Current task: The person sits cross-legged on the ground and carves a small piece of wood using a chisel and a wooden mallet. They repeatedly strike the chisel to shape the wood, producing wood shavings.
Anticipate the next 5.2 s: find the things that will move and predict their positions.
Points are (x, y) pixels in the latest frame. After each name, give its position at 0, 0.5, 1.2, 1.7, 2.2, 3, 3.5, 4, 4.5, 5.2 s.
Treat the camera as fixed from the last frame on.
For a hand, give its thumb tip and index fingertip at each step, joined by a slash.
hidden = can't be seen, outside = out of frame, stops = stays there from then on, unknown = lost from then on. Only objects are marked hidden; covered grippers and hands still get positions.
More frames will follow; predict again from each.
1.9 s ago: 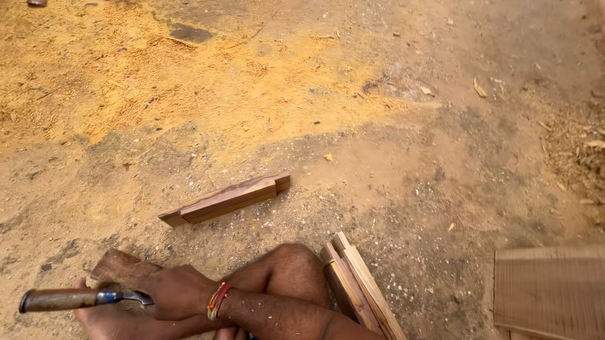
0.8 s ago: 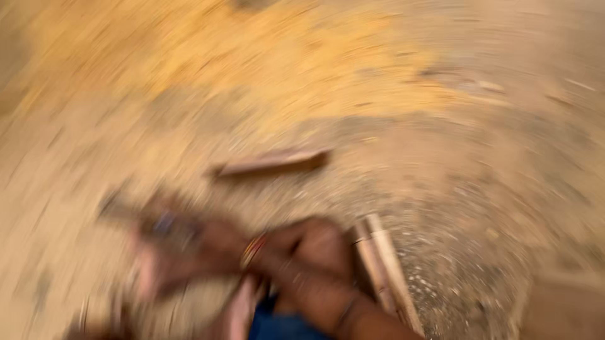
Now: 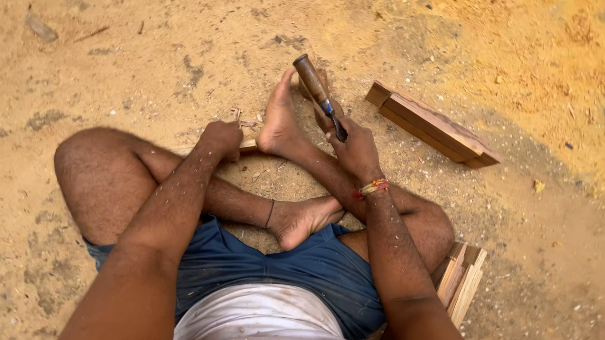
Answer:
wooden-handled chisel: (320, 96) (314, 93) (175, 112) (198, 129) (195, 126) (206, 127) (197, 139) (198, 135) (211, 136) (192, 135)
wooden mallet: (326, 118) (326, 118) (320, 106) (329, 113) (326, 114) (201, 85) (212, 54) (228, 8) (232, 85) (280, 73)
light wood piece with tenon: (217, 147) (233, 150) (222, 154) stops
left hand: (233, 160)/(232, 143) (252, 164)/(247, 151) (194, 109)/(187, 85) (217, 116)/(212, 116) (207, 109)/(207, 117) (208, 122)/(205, 124) (214, 125)/(211, 128) (217, 125)/(210, 127) (231, 126)/(225, 126) (207, 122)/(206, 128)
right hand: (326, 133)/(332, 118) (318, 131)/(319, 121) (325, 128)/(345, 106) (333, 143)/(355, 119) (330, 145)/(349, 123) (263, 94)/(259, 67) (280, 26)/outside (261, 34)/(271, 16) (300, 99)/(298, 80) (301, 138)/(313, 120)

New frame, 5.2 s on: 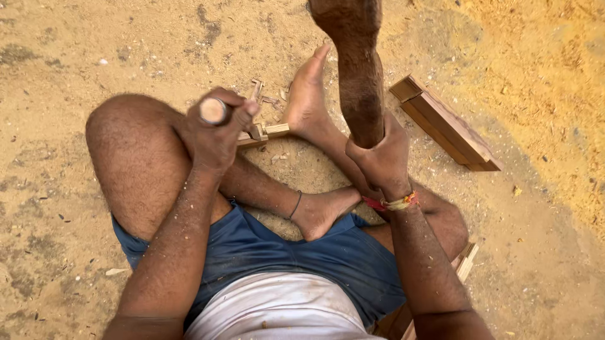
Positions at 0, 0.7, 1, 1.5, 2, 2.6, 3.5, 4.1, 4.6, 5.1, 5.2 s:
wooden-handled chisel: (229, 118) (241, 132) (240, 122) (261, 133) (242, 126) (241, 129) (245, 135) (230, 124) (238, 129) stops
wooden mallet: (359, 71) (402, 60) (461, 65) (306, 104) (373, 98) (506, 85) (384, 84) (431, 80) (414, 81) (338, 68) (383, 68)
left hand: (251, 106)/(246, 111) (266, 121)/(257, 124) (264, 111)/(258, 117) (266, 117)/(257, 118) (259, 111)/(255, 113) (265, 116)/(257, 119) (270, 126)/(262, 129) (249, 111)/(243, 116) (261, 119)/(253, 124) stops
right hand: (351, 139)/(366, 121) (362, 110)/(375, 100) (405, 68)/(423, 41) (340, 112)/(351, 80) unknown

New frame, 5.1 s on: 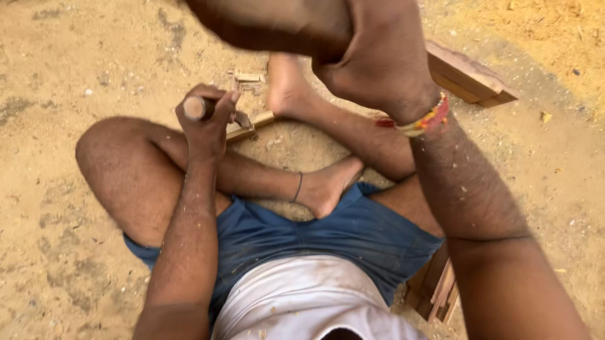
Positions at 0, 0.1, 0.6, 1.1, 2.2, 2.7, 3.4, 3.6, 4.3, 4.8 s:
wooden-handled chisel: (214, 112) (212, 117) (201, 119) (239, 126) (222, 110) (317, 120) (308, 123) (308, 112) (298, 96) (186, 83)
wooden mallet: (279, 24) (320, 11) (256, 58) (259, 91) (317, 70) (458, 115) (377, 122) (433, 96) (408, 68) (380, 104)
left hand: (234, 95)/(227, 102) (232, 98)/(225, 103) (211, 101)/(207, 106) (236, 95)/(232, 100) (247, 125)/(225, 76) (349, 117)/(352, 106) (339, 123)/(343, 111) (336, 106)/(338, 96) (322, 82)/(314, 61) (218, 69)/(206, 66)
right hand: (323, 52)/(327, 10) (319, 33)/(327, 1) (322, 90)/(329, 64) (302, 92)/(308, 64) (335, 140)/(356, 101) (423, 165)/(442, 145) (371, 169)/(378, 145) (411, 155)/(414, 138) (390, 135)/(401, 108) (367, 152)/(373, 133)

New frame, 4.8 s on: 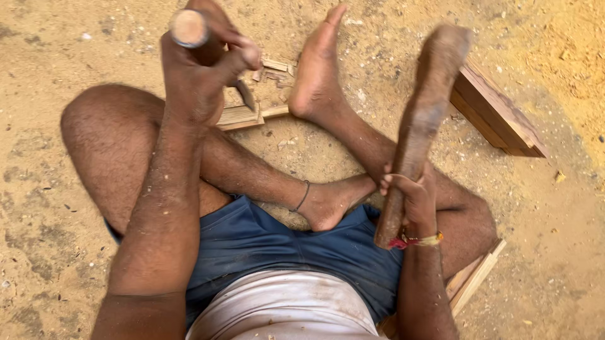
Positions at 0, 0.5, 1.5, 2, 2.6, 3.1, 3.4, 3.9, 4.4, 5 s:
wooden-handled chisel: (214, 59) (243, 62) (254, 108) (219, 76) (231, 71) (241, 73) (246, 74) (255, 76) (422, 21) (463, 26)
wooden mallet: (421, 127) (393, 129) (289, 72) (401, 107) (379, 102) (372, 93) (367, 87) stops
light wood piece with tenon: (238, 117) (238, 117) (238, 117) (238, 117) (238, 117) (238, 117) (238, 117) (238, 117) (257, 84) outside
left hand: (256, 51)/(242, 43) (258, 35)/(254, 40) (252, 71)/(244, 59) (246, 60)/(232, 58) (237, 42)/(230, 46) (264, 58)/(255, 55) (274, 58)/(263, 55) (266, 59)/(259, 35) (249, 85)/(253, 74) outside
right hand: (390, 175)/(401, 154) (372, 175)/(387, 154) (326, 132)/(363, 75) (384, 138)/(392, 128) (379, 130)/(401, 106) (242, 98)/(220, 34) (161, 88)/(174, 54) (299, 118)/(302, 95) (426, 78)/(439, 53) (449, 90)/(453, 69)

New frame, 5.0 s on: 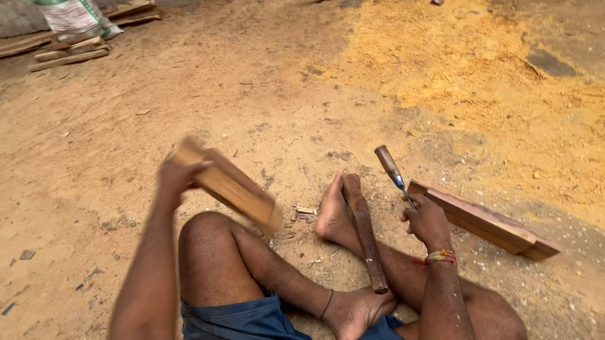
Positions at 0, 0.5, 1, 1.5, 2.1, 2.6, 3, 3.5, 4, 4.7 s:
wooden-handled chisel: (395, 177) (381, 177) (382, 178) (384, 177) (384, 178) (363, 183) (335, 188) (295, 190) (322, 209) (331, 218)
wooden mallet: (365, 231) (365, 231) (365, 231) (365, 231) (365, 231) (365, 231) (365, 231) (365, 231) (368, 215) (420, 203)
light wood piece with tenon: (227, 187) (253, 219) (253, 217) (278, 250) (269, 221) (293, 244) (287, 226) stops
left hand: (207, 163)/(193, 156) (189, 256)/(178, 255) (237, 211)/(217, 194) (269, 261)/(269, 239) (274, 239)/(257, 215) (290, 273)/(283, 251) (302, 227)/(289, 217) (310, 185)/(310, 179) (337, 217)/(332, 213) (344, 223)/(338, 216)
right hand: (407, 211)/(407, 200) (394, 210)/(390, 199) (393, 208)/(392, 198) (394, 210)/(394, 195) (395, 209)/(395, 198) (377, 212)/(375, 202) (340, 219)/(338, 210) (343, 237)/(366, 213) (365, 235)/(376, 213) (408, 212)/(448, 186)

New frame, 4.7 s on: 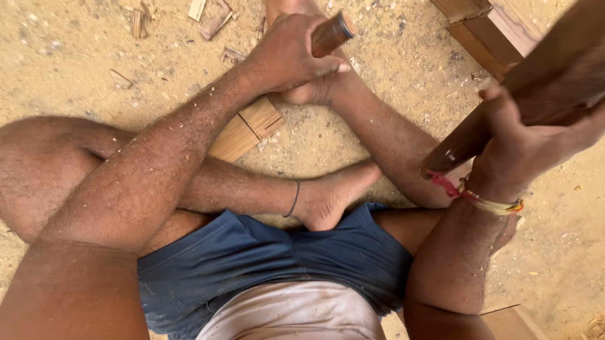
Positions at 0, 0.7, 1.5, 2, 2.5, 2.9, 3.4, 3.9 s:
wooden-handled chisel: (317, 45) (312, 53) (307, 55) (325, 72) (324, 67) (335, 78) (248, 63) (215, 72)
wooden mallet: (539, 90) (494, 90) (451, 98) (519, 140) (492, 100) (533, 136) (425, 110) (414, 115)
left hand: (344, 69)/(330, 39) (342, 72)/(327, 28) (336, 79)/(322, 42) (354, 94)/(342, 59) (356, 86)/(344, 43) (364, 102)/(352, 69) (296, 75)/(281, 61) (262, 62)/(246, 60)
right hand: (494, 95)/outside (451, 125)/(534, 78) (418, 140)/(468, 91) (532, 109)/(538, 105) (456, 141)/(545, 98) (497, 122)/(587, 85) (397, 149)/(435, 102) (387, 153)/(429, 103)

